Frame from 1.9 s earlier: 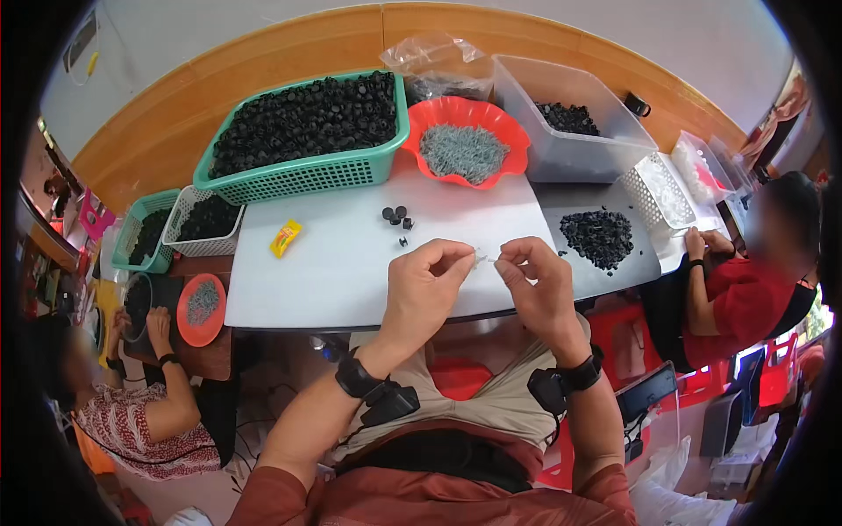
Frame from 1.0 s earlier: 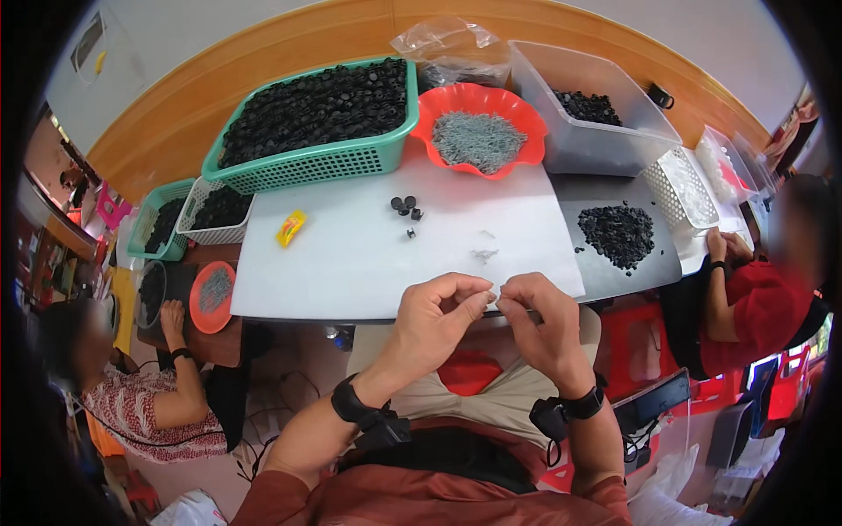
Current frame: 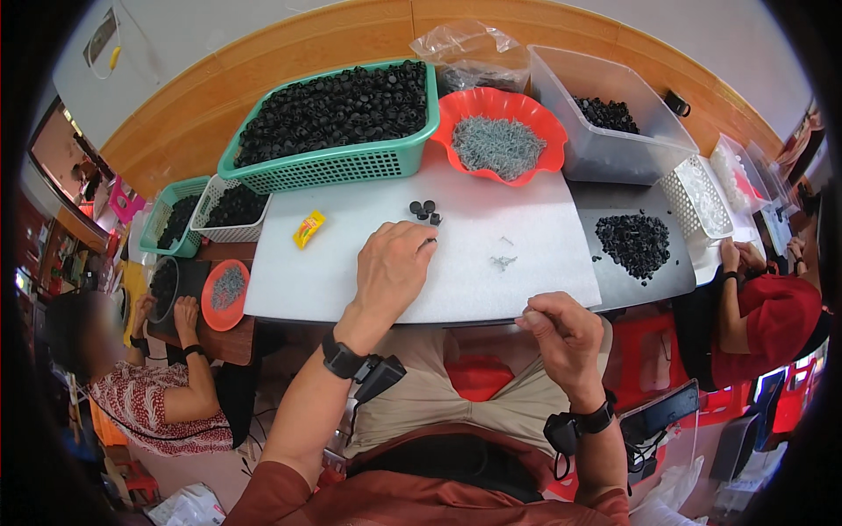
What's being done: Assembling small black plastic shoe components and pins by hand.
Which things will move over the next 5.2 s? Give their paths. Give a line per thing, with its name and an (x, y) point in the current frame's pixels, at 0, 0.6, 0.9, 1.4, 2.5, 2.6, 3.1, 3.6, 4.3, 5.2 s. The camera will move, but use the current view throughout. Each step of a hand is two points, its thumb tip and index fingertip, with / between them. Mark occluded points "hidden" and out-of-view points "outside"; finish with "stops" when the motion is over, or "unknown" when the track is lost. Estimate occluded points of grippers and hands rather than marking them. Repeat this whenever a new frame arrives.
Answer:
small black plastic insert: (432, 239) (482, 289) (489, 296) (495, 307) (494, 303) (495, 302) (500, 291) (522, 283) (529, 290) (537, 294)
thin grey pin: hidden (495, 292) (497, 299) (501, 304) (493, 292) (495, 293) (504, 286) (512, 279) (518, 286) (526, 290)
round black plastic cap: (422, 214) (422, 214) (422, 214) (422, 214) (422, 214) (422, 214) (422, 214) hidden hidden (432, 240)
left hand: (429, 248)/(430, 234) (476, 300)/(481, 282) (483, 306)/(489, 289) (487, 318)/(495, 298) (479, 296)/(491, 284) (477, 295)/(491, 283) (480, 289)/(490, 277) (436, 246)/(435, 232) (431, 234)/(436, 221) (426, 249)/(427, 233)
right hand: (527, 316)/(529, 307) (497, 306)/(501, 292) (495, 309)/(499, 297) (502, 312)/(503, 302) (487, 313)/(494, 282) (487, 314)/(497, 285) (496, 300)/(504, 283) (515, 291)/(526, 276) (521, 298)/(531, 284) (532, 300)/(537, 287)

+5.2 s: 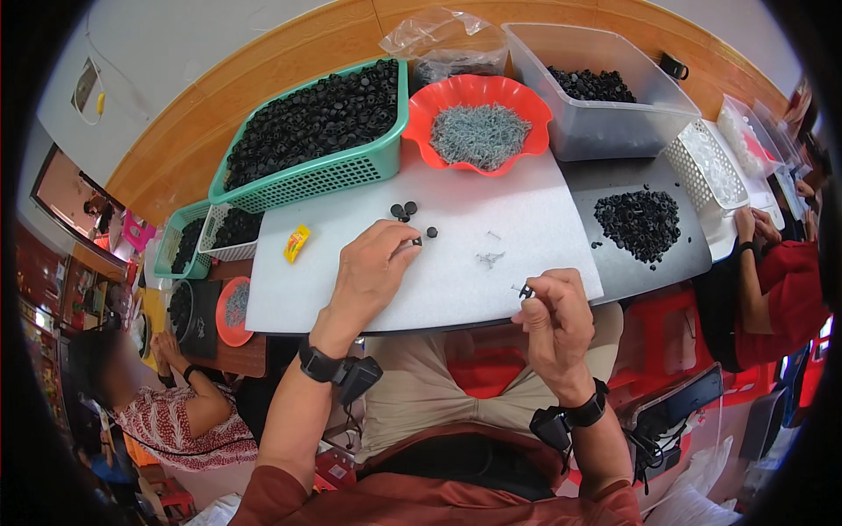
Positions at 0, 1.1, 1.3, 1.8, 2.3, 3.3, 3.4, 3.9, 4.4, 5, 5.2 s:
small black plastic insert: (526, 292) (493, 286) (482, 284) (455, 281) (454, 282) (457, 283) (457, 283) (461, 285) stops
thin grey pin: (516, 288) (483, 284) (471, 281) (446, 278) hidden hidden hidden hidden hidden hidden hidden
round black plastic cap: (416, 242) (424, 263) (426, 266) (438, 275) (444, 282) (447, 284) (447, 284) (451, 286) stops
left hand: (413, 252)/(412, 235) (406, 261)/(421, 246) (408, 263)/(428, 249) (420, 273)/(438, 257) (430, 280)/(446, 263) (437, 283)/(452, 268) (439, 283)/(453, 268) (443, 286)/(457, 269) (448, 289)/(461, 272) stops
right hand: (524, 299)/(528, 284) (490, 297)/(497, 278) (477, 295)/(486, 274) (456, 289)/(462, 271) (454, 291)/(458, 273) (460, 293)/(462, 274) (462, 293)/(463, 275) (468, 294)/(466, 277) stops

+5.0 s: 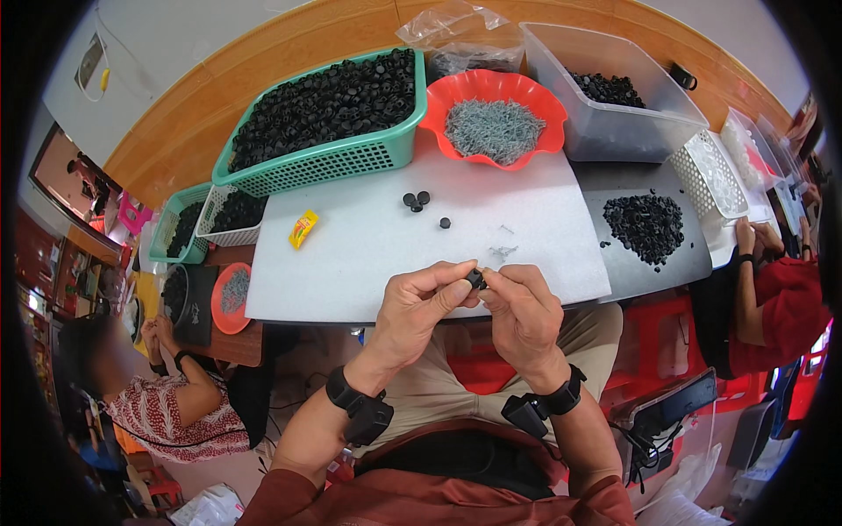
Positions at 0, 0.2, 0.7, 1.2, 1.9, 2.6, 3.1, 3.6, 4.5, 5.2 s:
small black plastic insert: (478, 280) (478, 280) (478, 281) (478, 281) (480, 280) (481, 283) (482, 285) (478, 271) (382, 204) hidden
round black plastic cap: (475, 279) (475, 278) (475, 281) (476, 281) (477, 280) (484, 296) (482, 285) (478, 271) (382, 204) hidden
left hand: (465, 285)/(478, 263) (464, 283)/(477, 262) (464, 285)/(477, 266) (466, 284)/(478, 267) (469, 285)/(480, 270) (473, 295)/(470, 275) (471, 288)/(481, 272) (481, 286)/(482, 260) (390, 215)/(381, 192) (343, 212)/(340, 196)
right hand: (484, 288)/(486, 270) (483, 289)/(485, 269) (486, 289)/(485, 270) (483, 289)/(487, 271) (481, 287)/(487, 277) (477, 307)/(479, 281) (514, 277)/(518, 256) (536, 251)/(534, 244) (544, 249)/(541, 245) (543, 256)/(541, 249)

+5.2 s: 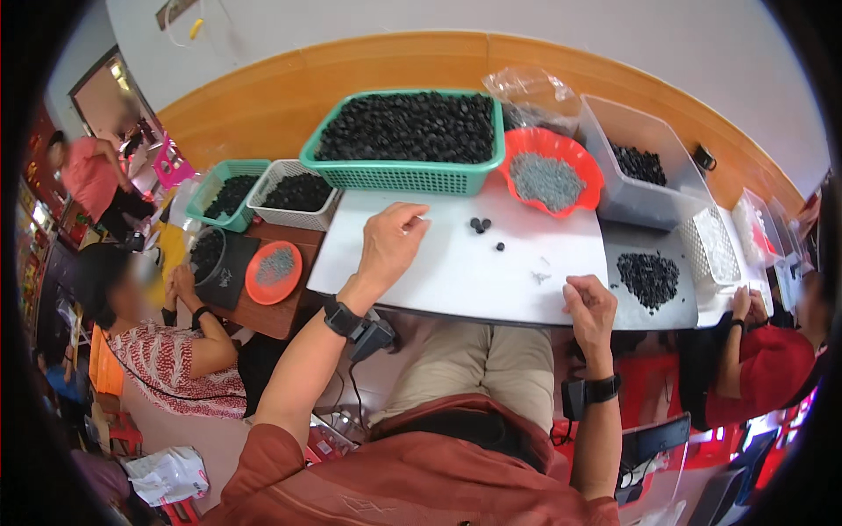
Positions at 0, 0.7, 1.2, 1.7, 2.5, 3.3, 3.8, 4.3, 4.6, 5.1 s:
small black plastic insert: (480, 230) hidden hidden (510, 269) (498, 263) (509, 276) (520, 289) (527, 292) (531, 291) (541, 295)
thin grey pin: hidden hidden hidden hidden (523, 267) (512, 275) (523, 288) (526, 286) (528, 286) (536, 288)
left hand: (421, 222)/(420, 208) (480, 247)/(480, 238) (497, 258)/(502, 250) (505, 276)/(514, 264) (488, 257)/(497, 259) (498, 277)/(506, 273) (508, 285)/(512, 282) (514, 287)/(524, 280) (517, 287)/(523, 281) (527, 291)/(531, 281)
right hand: (566, 288)/(565, 283) (564, 292)/(565, 287) (561, 294)/(562, 288) (554, 263)/(554, 252) (525, 270)/(524, 259) (515, 282)/(517, 273) (512, 302)/(520, 274) (519, 301)/(528, 283) (528, 300)/(535, 285) (537, 300)/(545, 288)

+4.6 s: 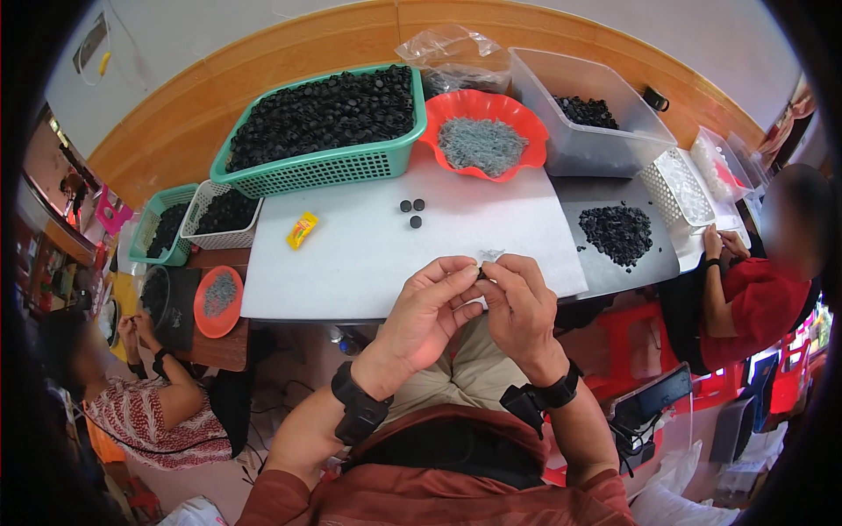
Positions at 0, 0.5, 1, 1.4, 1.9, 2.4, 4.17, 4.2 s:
round black plastic cap: (416, 222) (416, 222) (420, 223) (431, 232) (452, 253) (457, 264) (494, 287) (494, 287)
small black plastic insert: (482, 274) (494, 276) (519, 276) (523, 278) (500, 276) (478, 273) (486, 285) (486, 285)
thin grey pin: (479, 267) (489, 268) (510, 270) (514, 274) (490, 273) (472, 270) hidden hidden
left hand: (465, 271)/(472, 263) (479, 273)/(482, 261) (416, 234)/(414, 220) (427, 242)/(427, 227) (436, 254)/(445, 243) (434, 261)/(449, 253) (468, 282)/(482, 272) (469, 282)/(482, 272)
right hand: (482, 282)/(486, 266) (494, 281)/(500, 265) (517, 279)/(521, 266) (523, 283)/(525, 269) (498, 283)/(502, 267) (477, 279)/(486, 263) (491, 294)/(498, 280) (492, 295)/(498, 280)

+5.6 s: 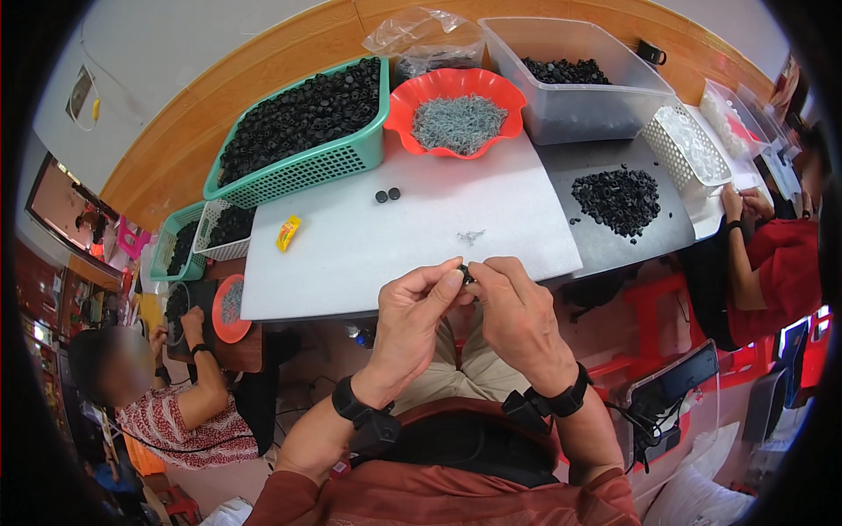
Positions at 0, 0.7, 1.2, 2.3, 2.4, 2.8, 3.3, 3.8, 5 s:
round black plastic cap: (464, 274) (468, 281) (473, 289) (414, 254) (362, 206) hidden hidden hidden hidden
small black plastic insert: (467, 275) (471, 282) (474, 289) (414, 254) (362, 206) hidden hidden hidden hidden
left hand: (453, 277)/(463, 259) (456, 287)/(466, 267) (458, 295)/(470, 279) (414, 264)/(410, 251) (358, 216)/(355, 206) (276, 172)/(268, 158) (386, 203)/(384, 183) (397, 208)/(394, 191) (410, 211)/(410, 203)
right hand: (480, 289)/(474, 265) (483, 291)/(478, 272) (482, 294)/(482, 286) (478, 321)/(483, 290) (484, 319)/(487, 292) (494, 300)/(493, 284) (493, 281)/(489, 268) (498, 262)/(494, 248) (553, 128)/(549, 108)

